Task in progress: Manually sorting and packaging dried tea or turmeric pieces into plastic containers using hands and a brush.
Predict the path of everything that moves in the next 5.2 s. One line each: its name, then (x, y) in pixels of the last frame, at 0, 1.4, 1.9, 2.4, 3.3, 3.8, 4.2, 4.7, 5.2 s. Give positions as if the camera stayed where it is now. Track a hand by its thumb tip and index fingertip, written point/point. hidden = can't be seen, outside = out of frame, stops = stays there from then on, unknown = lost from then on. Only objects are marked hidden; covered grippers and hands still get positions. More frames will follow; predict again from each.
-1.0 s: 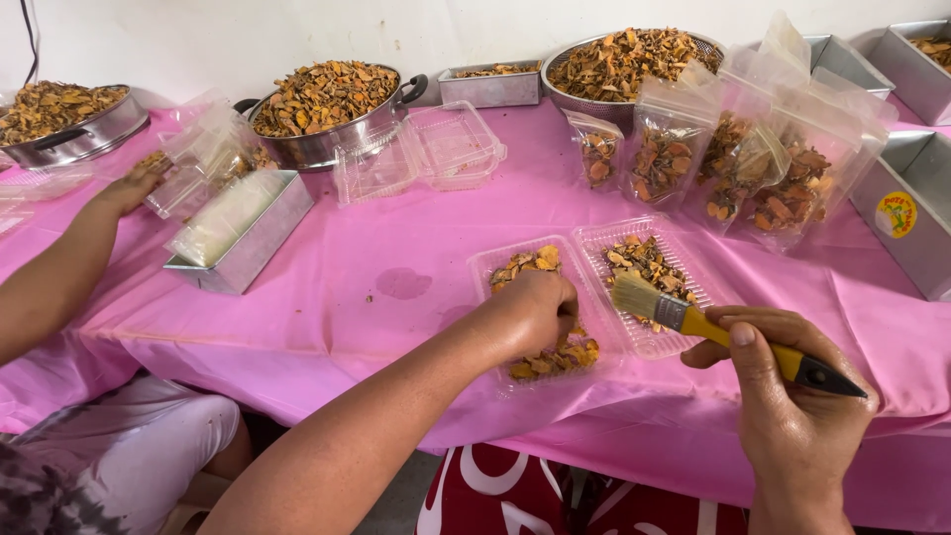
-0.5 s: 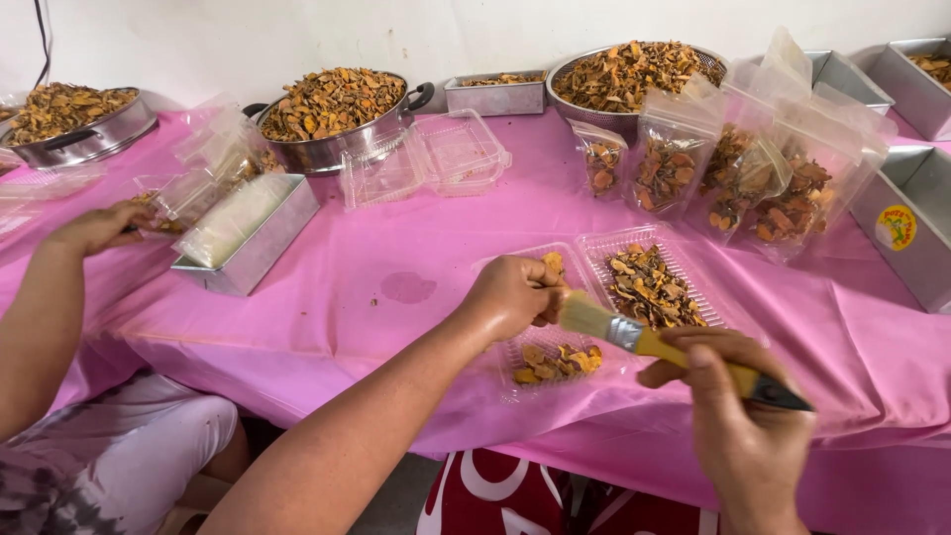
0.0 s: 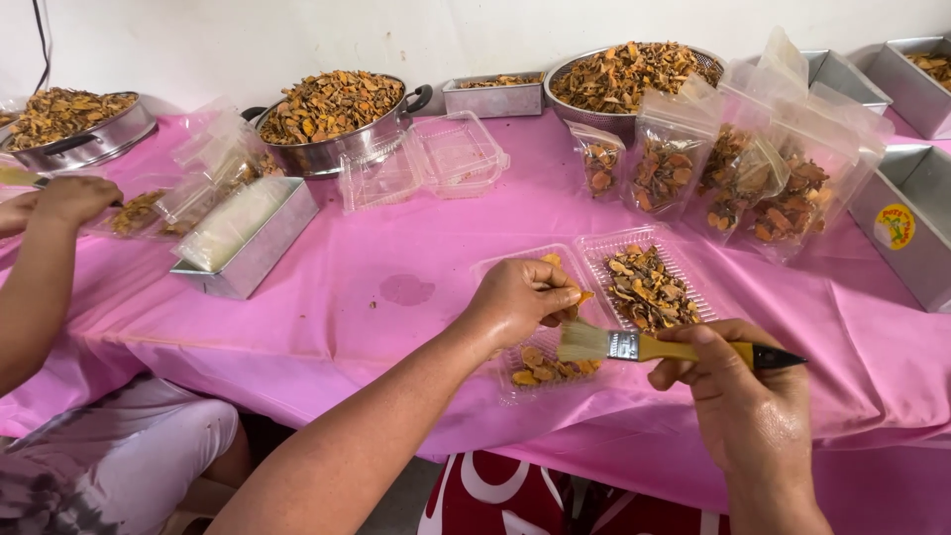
yellow-handled paintbrush: (669, 349) (732, 334) (712, 341) (657, 357) (711, 339) (659, 353) (698, 326) (719, 330) (682, 345)
dried turmeric slice: hidden hidden hidden hidden hidden (564, 306) (550, 274) hidden hidden
left hand: (577, 296)/(579, 297) (552, 342)/(571, 344) (557, 334)/(569, 342) (568, 328)/(574, 327) (536, 331)/(556, 350) (563, 317)/(567, 299) (547, 284)/(552, 271) (503, 303)/(541, 304) (517, 358)/(560, 368)
right hand: (707, 336)/(693, 335) (765, 325)/(750, 329) (736, 337)/(721, 333) (681, 342)/(667, 338) (731, 324)/(715, 324) (675, 345)/(659, 341) (713, 322)/(702, 316) (745, 326)/(731, 323) (683, 345)/(674, 338)

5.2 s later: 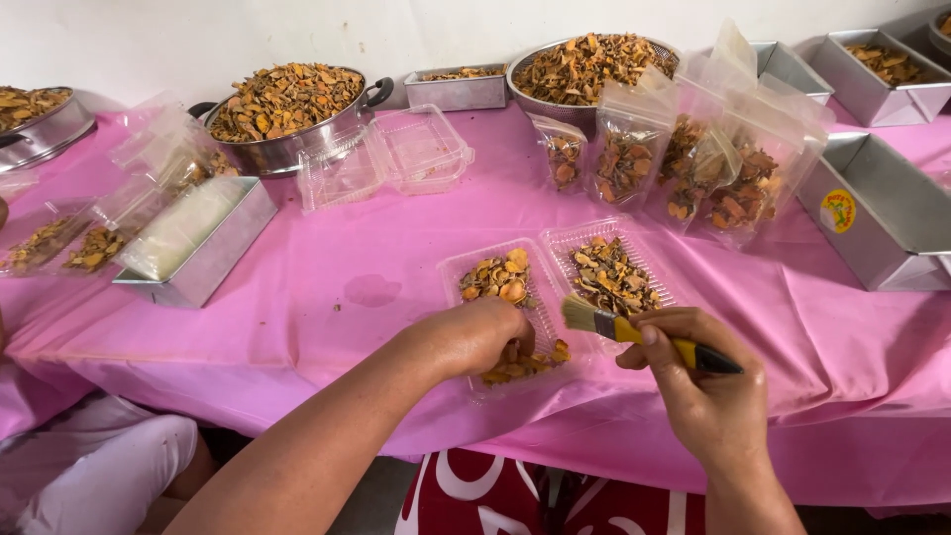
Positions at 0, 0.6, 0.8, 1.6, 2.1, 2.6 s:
yellow-handled paintbrush: (643, 333) (622, 335) (623, 343) (644, 337) (657, 344) (657, 347)
left hand: (486, 354)/(529, 361) (503, 350)/(524, 356) (497, 342)/(517, 354) (517, 298)/(551, 273) (539, 313)/(555, 282) (543, 302)/(535, 266)
right hand: (645, 333)/(636, 326) (601, 378)/(592, 346) (590, 385)/(591, 362) (643, 354)/(632, 333) (668, 365)/(648, 341) (672, 375)/(651, 349)

